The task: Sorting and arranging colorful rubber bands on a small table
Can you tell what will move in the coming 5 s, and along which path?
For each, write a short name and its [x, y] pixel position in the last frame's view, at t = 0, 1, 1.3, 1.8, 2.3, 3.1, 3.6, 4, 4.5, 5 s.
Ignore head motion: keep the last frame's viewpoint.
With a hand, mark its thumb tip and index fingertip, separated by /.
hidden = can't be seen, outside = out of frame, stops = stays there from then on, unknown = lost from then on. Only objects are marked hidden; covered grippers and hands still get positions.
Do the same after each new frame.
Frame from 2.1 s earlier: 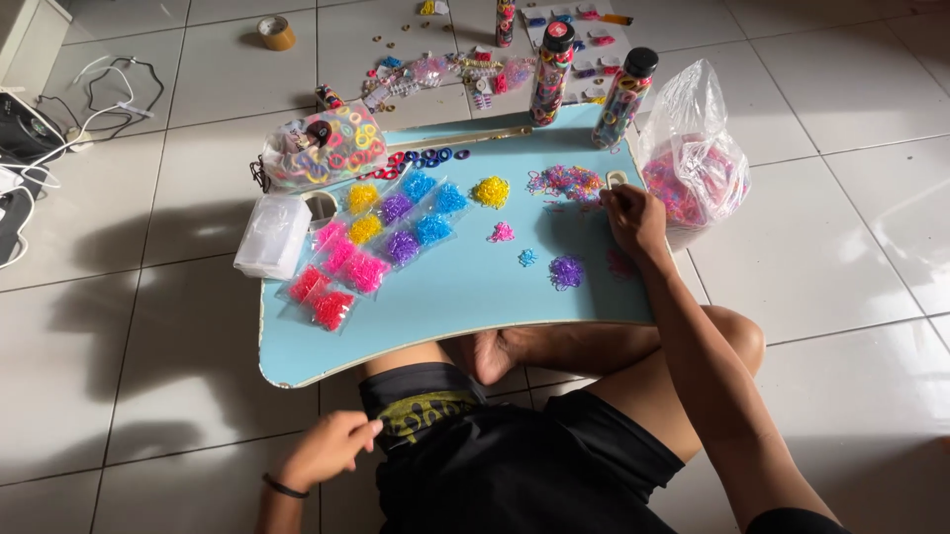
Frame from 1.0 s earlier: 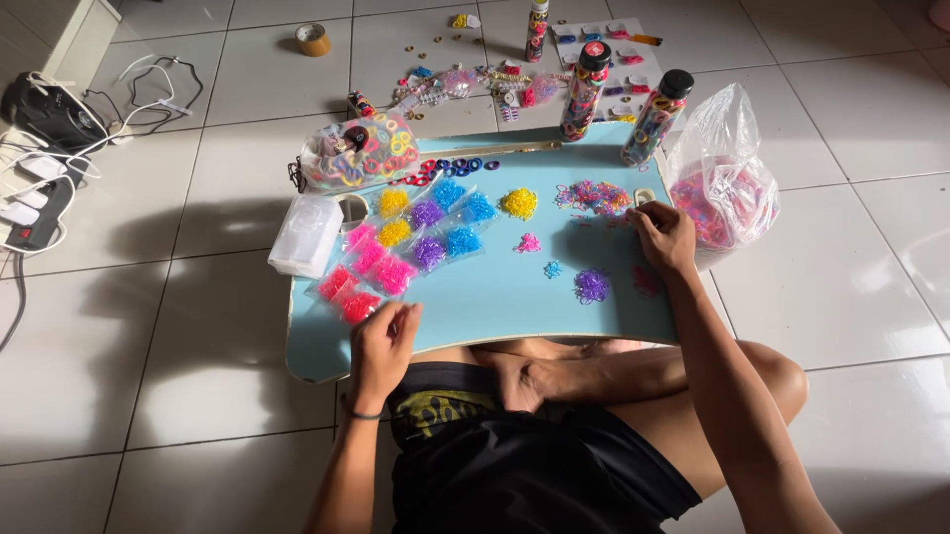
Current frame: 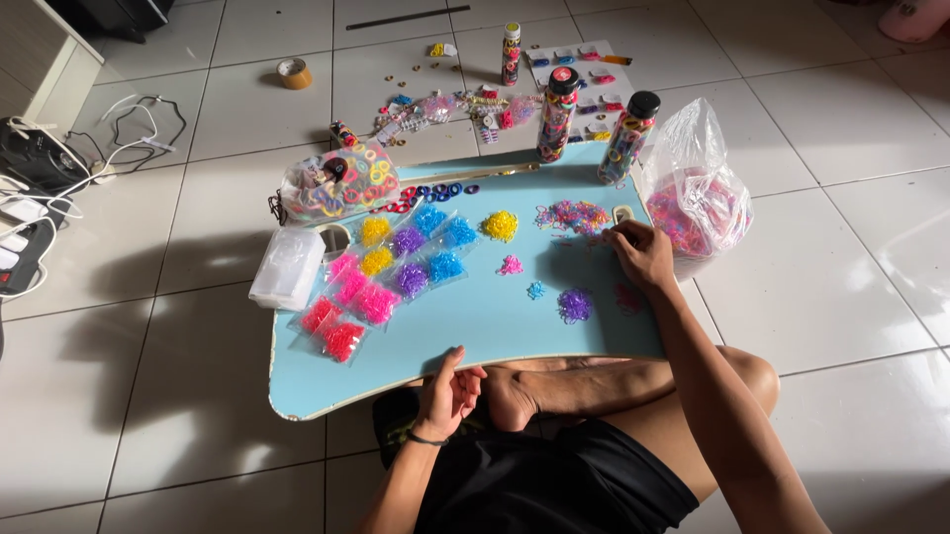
left hand: [460, 349]/[484, 378] [498, 425]/[497, 431] [513, 253]/[516, 260] [511, 221]/[517, 215] [516, 231]/[521, 211] [518, 234]/[524, 212] [518, 234]/[524, 212] [517, 234]/[524, 210] [488, 221]/[512, 200] [481, 221]/[503, 199]
right hand: [609, 234]/[608, 240] [599, 229]/[599, 238] [599, 232]/[597, 234] [601, 229]/[599, 232] [576, 213]/[582, 198] [590, 211]/[588, 208] [593, 210]/[597, 200] [581, 215]/[584, 209] [527, 256]/[525, 254] [584, 216]/[579, 210]

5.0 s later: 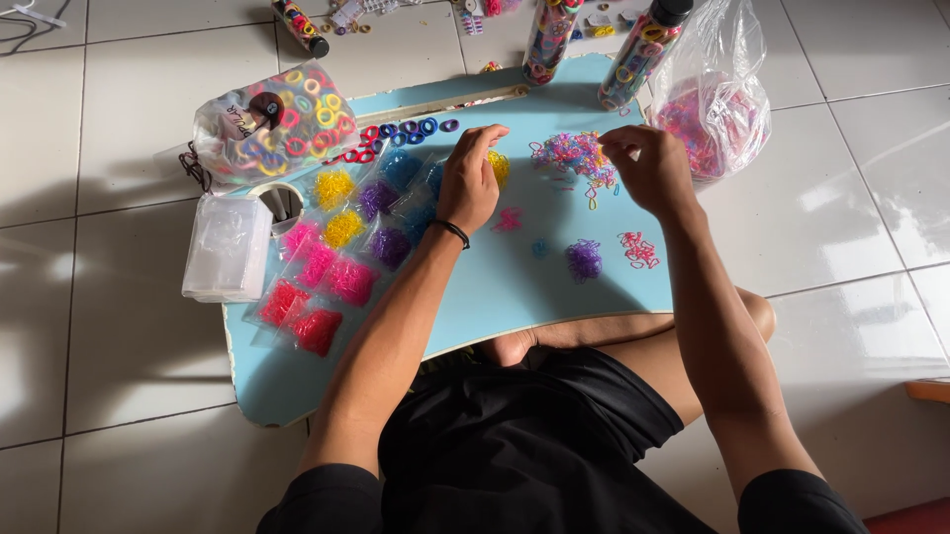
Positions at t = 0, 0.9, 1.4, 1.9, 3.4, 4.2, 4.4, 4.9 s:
right hand: [604, 151]/[597, 143] [575, 139]/[562, 141] [562, 139]/[561, 133] [574, 135]/[573, 126] [543, 194]/[540, 181] [610, 155]/[603, 144] [540, 216]/[537, 208] [513, 216]/[516, 214]

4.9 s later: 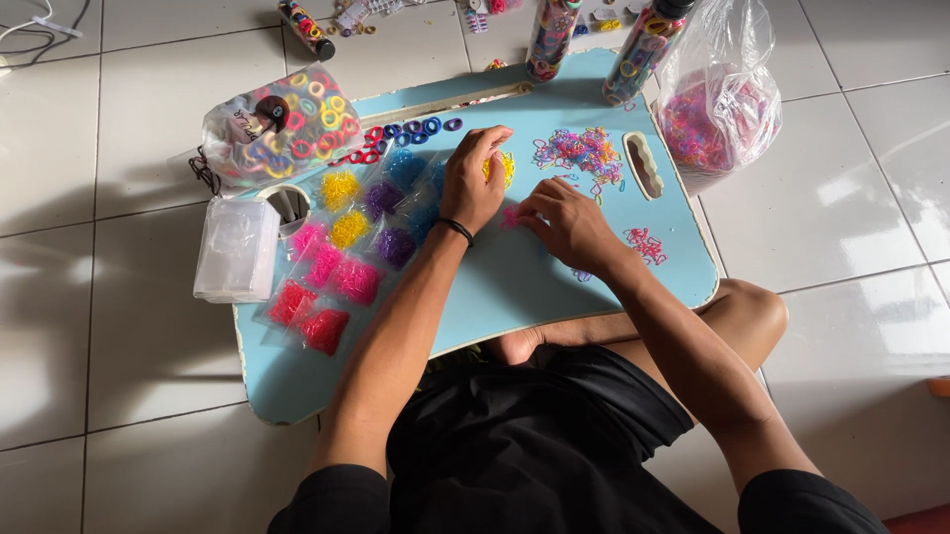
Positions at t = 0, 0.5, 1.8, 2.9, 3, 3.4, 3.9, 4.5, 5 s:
small red rubber band: hidden hidden hidden [584, 156] [602, 169] [640, 214] [646, 223] hidden hidden
left hand: [495, 153]/[511, 131] [496, 153]/[510, 130] [532, 145]/[539, 148] [579, 156]/[579, 158] [598, 170]/[597, 173] [639, 208]/[631, 208] [632, 220]/[639, 220] [592, 148]/[611, 141] [566, 156]/[573, 148]
right hand: [518, 218]/[522, 216] [635, 223]/[635, 221] [666, 193]/[658, 193] [667, 193]/[660, 193] [668, 192]/[661, 192] [683, 183]/[671, 186] [696, 180]/[682, 185] stops

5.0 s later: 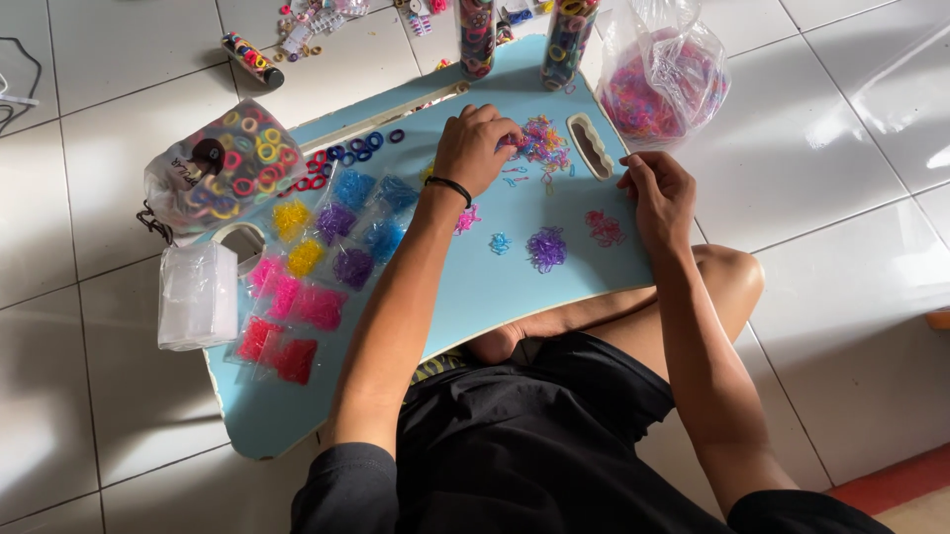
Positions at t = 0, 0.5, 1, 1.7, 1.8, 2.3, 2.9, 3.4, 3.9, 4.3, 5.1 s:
left hand: [510, 149]/[515, 140] [525, 143]/[527, 141] [514, 129]/[517, 126] [481, 207]/[481, 205] [472, 210]/[472, 208] [471, 178]/[475, 173] [485, 157]/[485, 157] [480, 147]/[479, 150] [477, 145]/[479, 142] [487, 156]/[482, 158] [528, 187]/[524, 192]

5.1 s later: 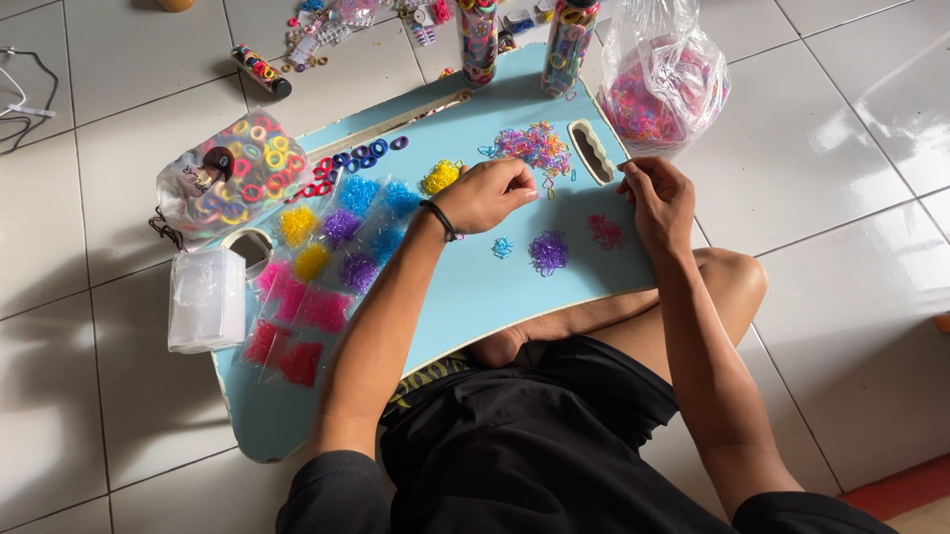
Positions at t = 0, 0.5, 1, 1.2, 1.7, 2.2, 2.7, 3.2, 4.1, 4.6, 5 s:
small pink rubber band: [533, 193] [528, 237] [524, 280] [530, 282] [523, 274] [465, 218] hidden hidden hidden hidden hidden
left hand: [530, 190]/[527, 195] [466, 213]/[466, 224] [497, 241]/[503, 239] [527, 281]/[525, 267] [522, 275]/[512, 272] [460, 219]/[457, 223] [485, 171]/[484, 169] [503, 169]/[501, 172] [475, 205]/[473, 206] [524, 183]/[517, 182] [524, 173]/[517, 176]

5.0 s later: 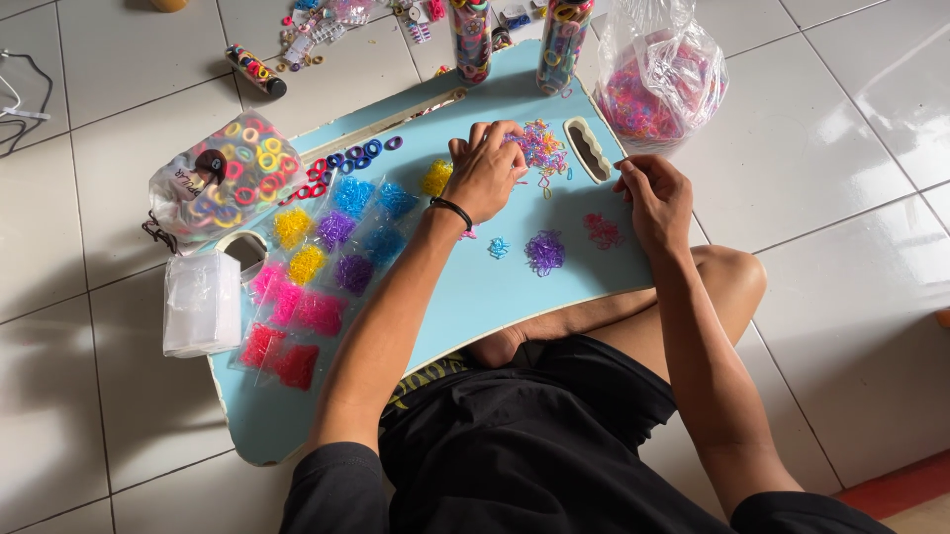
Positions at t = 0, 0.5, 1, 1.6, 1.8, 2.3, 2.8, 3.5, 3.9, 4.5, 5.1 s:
left hand: [520, 170]/[513, 173] [522, 179]/[518, 180] [542, 173]/[540, 175] [536, 183]/[534, 179] [535, 180]/[530, 180] [499, 159]/[498, 159] [453, 210]/[446, 209] [445, 226]/[442, 224] [447, 238]/[440, 236] [461, 222]/[453, 221] [579, 213]/[575, 212]

